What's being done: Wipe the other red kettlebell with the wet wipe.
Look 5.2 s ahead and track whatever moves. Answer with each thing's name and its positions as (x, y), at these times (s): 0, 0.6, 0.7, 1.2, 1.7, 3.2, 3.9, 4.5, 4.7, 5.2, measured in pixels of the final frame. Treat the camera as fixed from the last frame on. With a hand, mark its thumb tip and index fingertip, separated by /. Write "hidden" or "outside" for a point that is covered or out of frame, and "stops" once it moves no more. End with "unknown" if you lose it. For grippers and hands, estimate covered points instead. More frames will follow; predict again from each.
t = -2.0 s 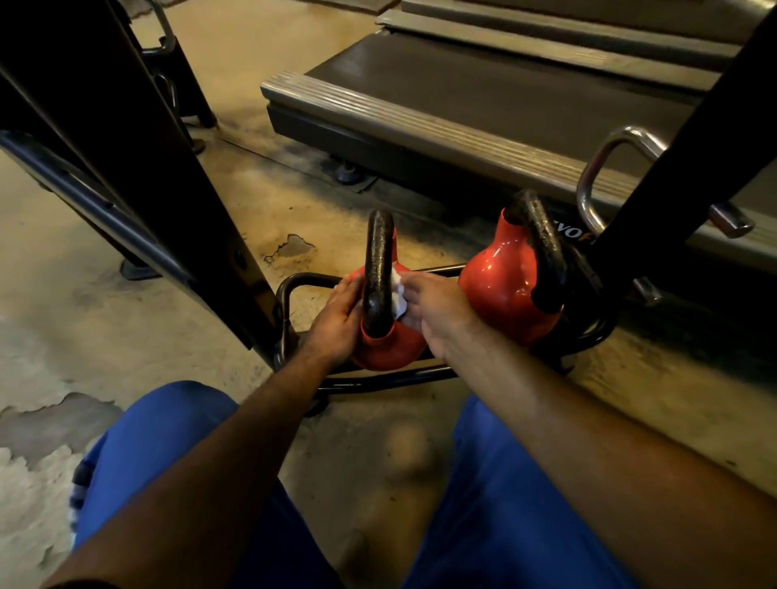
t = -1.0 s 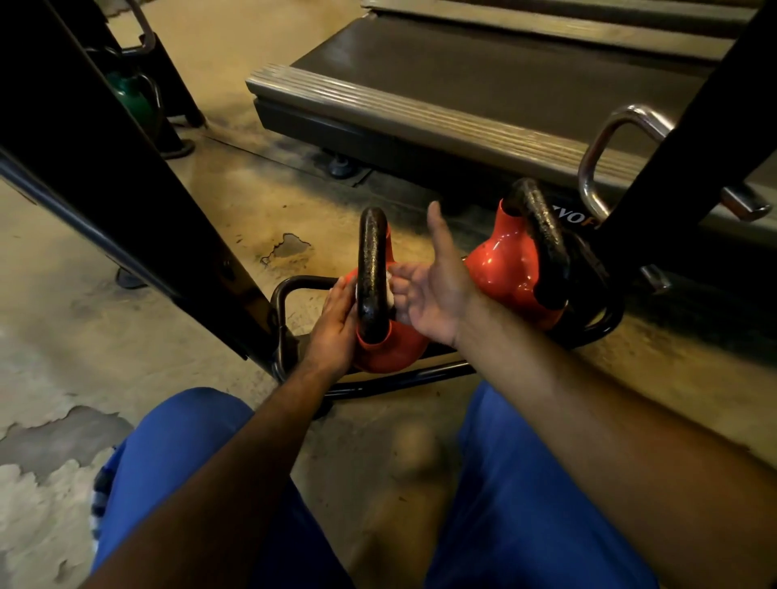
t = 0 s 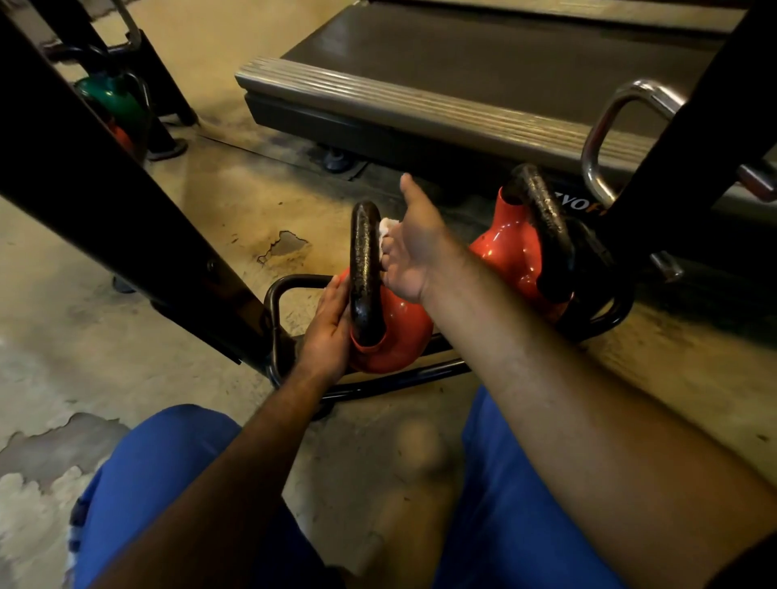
white wet wipe: (386, 233) (383, 238) (384, 242) (367, 284) (348, 268) (389, 287) (424, 312) (519, 221) (519, 202) (534, 231)
left hand: (356, 297)/(354, 267) (359, 296)/(353, 269) (357, 297)/(351, 268) (357, 300)/(351, 267) (355, 296)/(349, 270) (353, 298)/(348, 269) (355, 380)/(356, 378) (495, 294)/(484, 279) (514, 264)/(499, 239) (518, 270)/(502, 240)
right hand: (395, 179)/(374, 228) (396, 190)/(367, 229) (401, 203)/(361, 240) (403, 224)/(362, 272) (407, 191)/(350, 255) (381, 268)/(374, 281) (428, 306)/(423, 294) (527, 219)/(513, 198) (543, 204)/(525, 192) (548, 250)/(538, 237)

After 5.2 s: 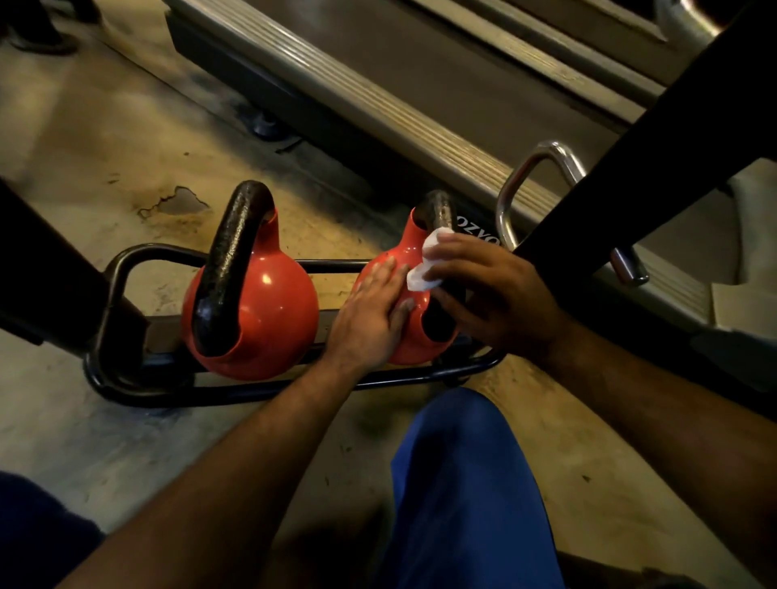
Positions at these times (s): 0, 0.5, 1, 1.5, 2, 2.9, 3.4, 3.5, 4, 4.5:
white wet wipe: (427, 264) (422, 272) (426, 293) (426, 267) (419, 288) (414, 226) (401, 216) (401, 216) (409, 215) (416, 214)
right hand: (436, 287)/(430, 271) (432, 288)/(424, 272) (437, 340)/(423, 319) (423, 307)/(424, 291) (426, 331)/(423, 310) (405, 266)/(423, 253) (392, 226)/(415, 229) (395, 228)/(410, 234) (411, 240)/(416, 236) (415, 232)/(419, 231)

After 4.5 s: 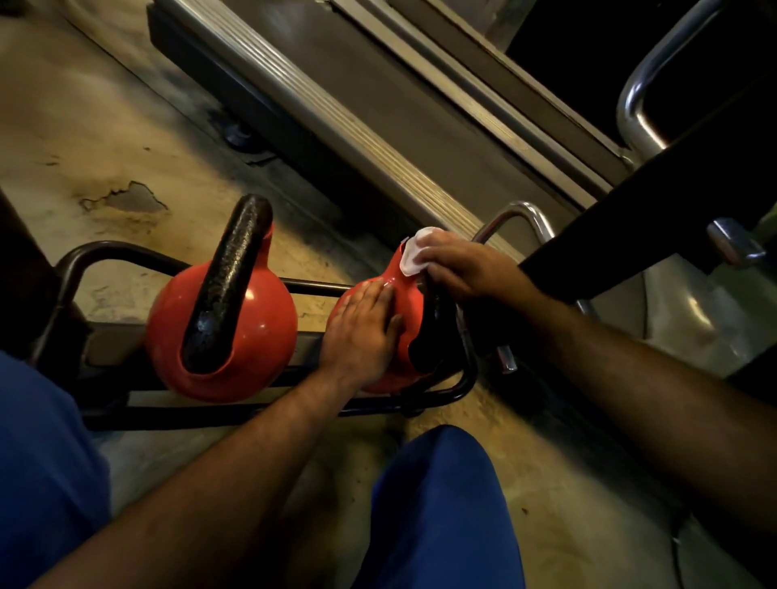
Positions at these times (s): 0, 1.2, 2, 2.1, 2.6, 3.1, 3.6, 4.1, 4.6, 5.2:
white wet wipe: (415, 250) (421, 289) (433, 318) (437, 320) (437, 324) (441, 319) (436, 324) (438, 327) (429, 348) (440, 349)
left hand: (399, 314)/(388, 284) (399, 313)/(392, 284) (405, 317)/(395, 286) (405, 316)/(397, 282) (398, 325)/(376, 313) (406, 326)/(396, 297) (404, 319)/(394, 290) (414, 321)/(409, 300) (382, 337)/(375, 299) (404, 331)/(380, 320)
right hand: (416, 267)/(413, 265) (422, 305)/(416, 294) (442, 356)/(428, 324) (447, 353)/(436, 319) (432, 375)/(440, 331) (433, 348)/(451, 309) (443, 354)/(438, 328) (429, 356)/(435, 316) (435, 368)/(434, 336) (442, 367)/(443, 349)

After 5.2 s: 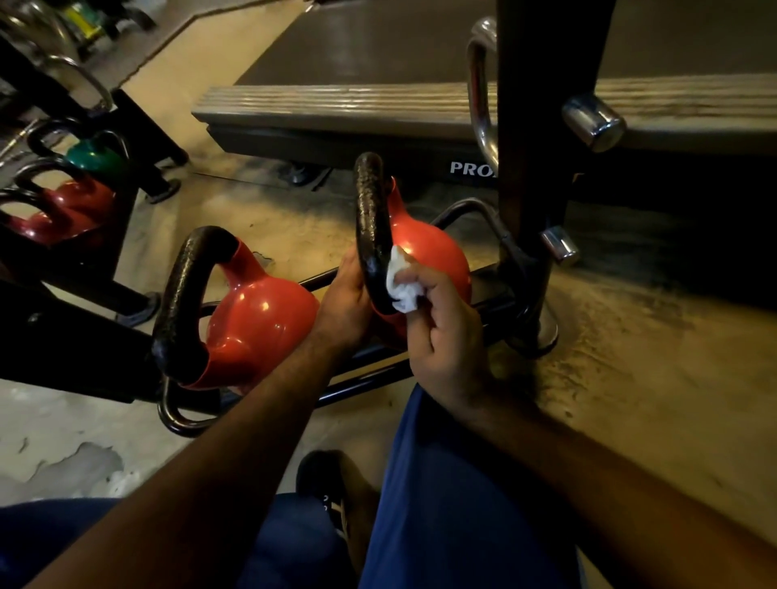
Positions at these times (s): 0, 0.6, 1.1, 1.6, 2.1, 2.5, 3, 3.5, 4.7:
white wet wipe: (403, 279) (381, 226) (365, 205) (379, 148) (384, 151) (375, 148) (380, 164) (405, 220) (392, 190)
left hand: (392, 275)/(380, 274) (393, 255)/(383, 252) (382, 273)/(381, 244) (397, 275)/(379, 267) (399, 268)/(380, 262) (398, 266)/(385, 262) (394, 268)/(382, 261) (389, 264)/(388, 239) (380, 264)/(376, 237)
right hand: (418, 298)/(404, 278) (383, 249)/(387, 213) (359, 259)/(359, 190) (367, 169)/(368, 137) (363, 170)/(371, 139) (367, 164)/(362, 149) (386, 184)/(372, 154) (402, 233)/(398, 194) (421, 103)/(401, 174)

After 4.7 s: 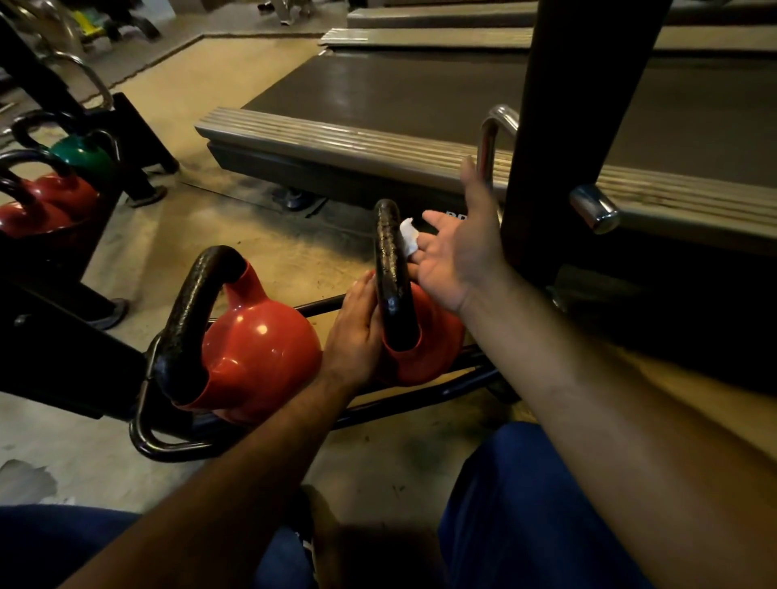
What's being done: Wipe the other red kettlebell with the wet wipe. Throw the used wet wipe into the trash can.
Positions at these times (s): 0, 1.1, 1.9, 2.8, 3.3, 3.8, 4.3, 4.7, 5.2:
white wet wipe: (409, 237) (405, 312) (398, 232) (417, 234) (422, 302) (447, 342) hidden hidden hidden
left hand: (386, 302)/(384, 275) (393, 302)/(386, 273) (386, 295)/(385, 270) (382, 295)/(379, 267) (388, 301)/(381, 271) (354, 320)/(370, 312) unknown
right hand: (450, 170)/(415, 222) (432, 253)/(384, 269) (454, 149)/(413, 222) (412, 239)/(414, 211) (409, 295)/(399, 264) (453, 339)/(463, 296) unknown

